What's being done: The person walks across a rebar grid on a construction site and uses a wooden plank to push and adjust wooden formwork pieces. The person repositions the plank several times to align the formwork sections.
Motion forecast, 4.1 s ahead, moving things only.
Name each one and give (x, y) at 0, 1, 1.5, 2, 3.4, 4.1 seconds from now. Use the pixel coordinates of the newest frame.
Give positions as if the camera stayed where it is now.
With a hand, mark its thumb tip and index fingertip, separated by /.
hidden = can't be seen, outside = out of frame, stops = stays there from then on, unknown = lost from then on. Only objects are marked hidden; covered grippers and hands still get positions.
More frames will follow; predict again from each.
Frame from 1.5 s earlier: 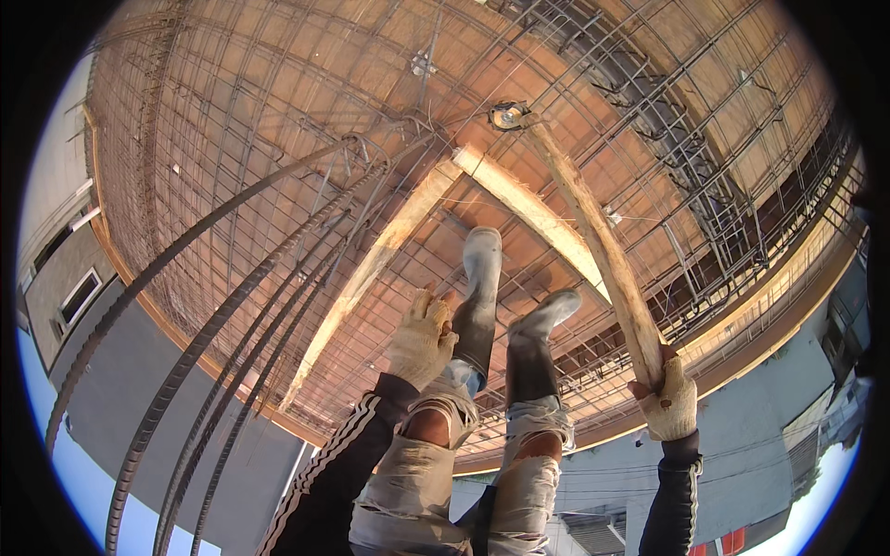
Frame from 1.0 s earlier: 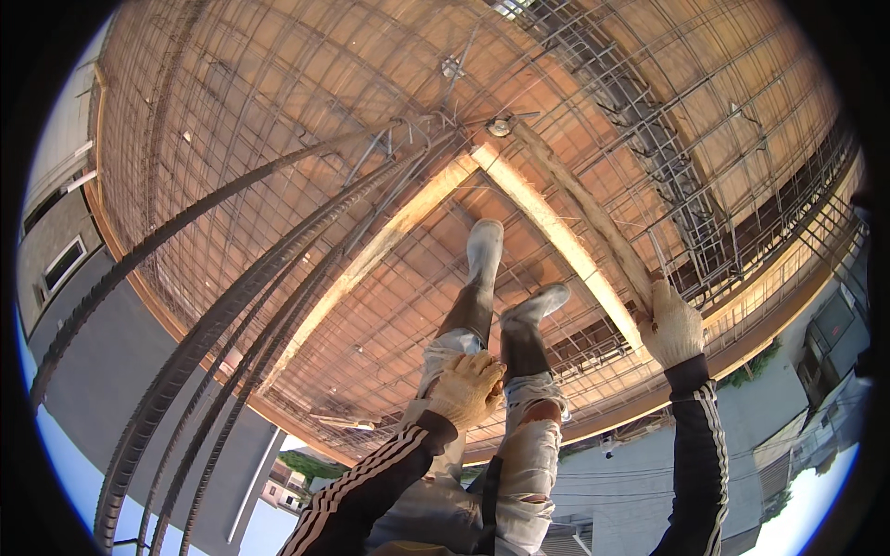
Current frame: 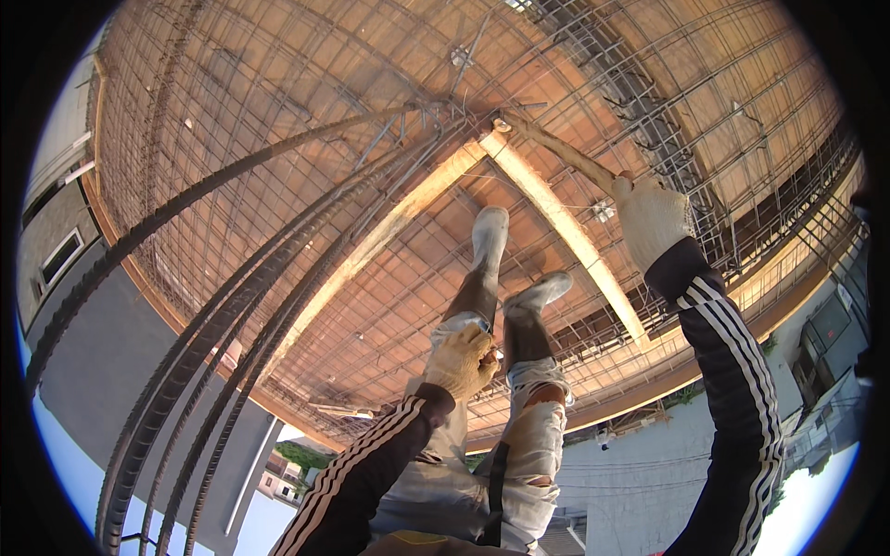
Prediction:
hammer with long wooden handle: (570, 156) (559, 162) (577, 161) (584, 170) (591, 202) (603, 220)
left hand: (492, 356)/(489, 343) (497, 356)/(493, 343) (498, 357)/(495, 347) (501, 357)/(495, 343) (486, 124)/(480, 120) (481, 117)/(474, 115)
right hand: (633, 205)/(634, 183) (619, 209)/(621, 191) (651, 224)/(655, 209) (665, 248)/(668, 227) (638, 302)/(653, 278) (655, 341)/(676, 306)

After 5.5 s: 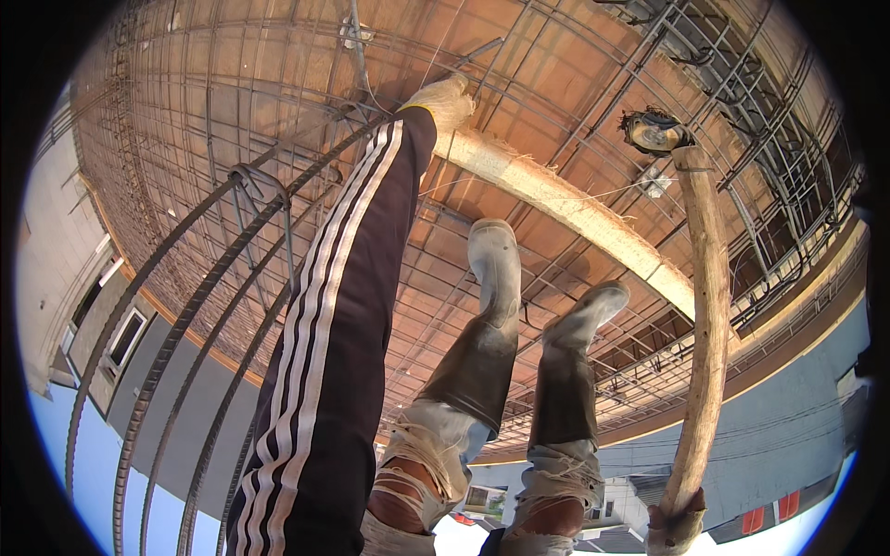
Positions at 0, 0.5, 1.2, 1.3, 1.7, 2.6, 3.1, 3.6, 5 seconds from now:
hammer with long wooden handle: (712, 299) (694, 307) (696, 295) (691, 293) (680, 300) (679, 303) (670, 311) (674, 309) (714, 472)
left hand: (466, 99)/(461, 87) (465, 100)/(464, 93) (467, 92)/(464, 89) (468, 91)/(462, 90) (458, 98)/(452, 90) (494, 126)/(484, 118) (487, 124)/(483, 120) (481, 124)/(473, 115) (318, 470)/(314, 455)
right hand: (699, 494)/(691, 478) (683, 488)/(678, 472) (669, 489)/(666, 476) (665, 488)/(663, 474) (651, 488)/(657, 473) (620, 493)/(661, 469) (606, 488)/(642, 463) (607, 483)/(641, 459) outside/(658, 545)

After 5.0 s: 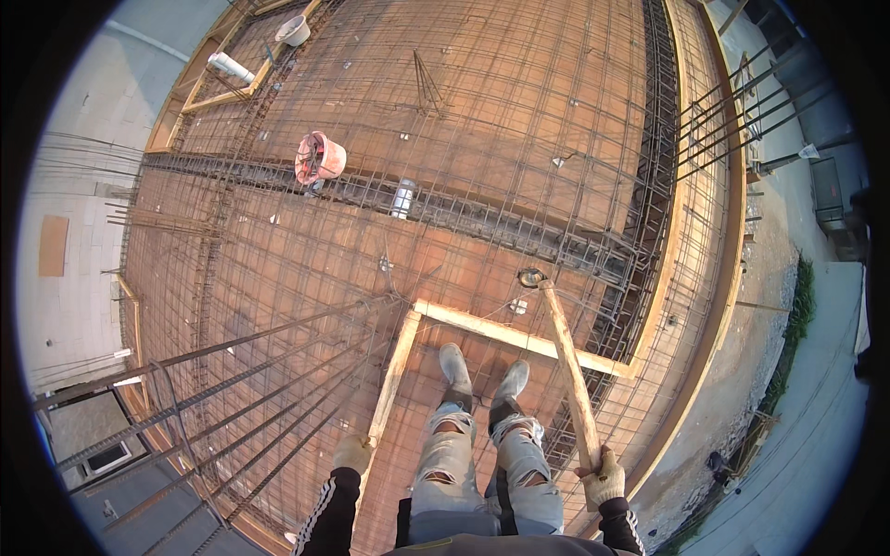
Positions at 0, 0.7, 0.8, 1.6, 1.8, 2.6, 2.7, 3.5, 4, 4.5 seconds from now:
hammer with long wooden handle: (570, 368) (591, 383) (594, 388) (597, 384) (599, 374) (575, 334) (568, 334) (505, 367) (440, 395) (331, 458)
left hand: (371, 443)/(367, 440) (369, 484)/(368, 483) (373, 486)/(374, 486) (364, 475)/(364, 472) (368, 478)/(368, 475) (392, 488)/(394, 487) (393, 489)/(395, 487) (501, 537)/(507, 537) (478, 545)/(482, 544) outside
right hand: (577, 473)/(604, 450) (601, 485)/(621, 460) (600, 484)/(620, 462) (602, 479)/(627, 457) (607, 471)/(629, 449) (634, 426)/(638, 400) (631, 417)/(631, 390) (632, 397)/(614, 379) (555, 409)/(534, 392) (390, 483)/(376, 463)

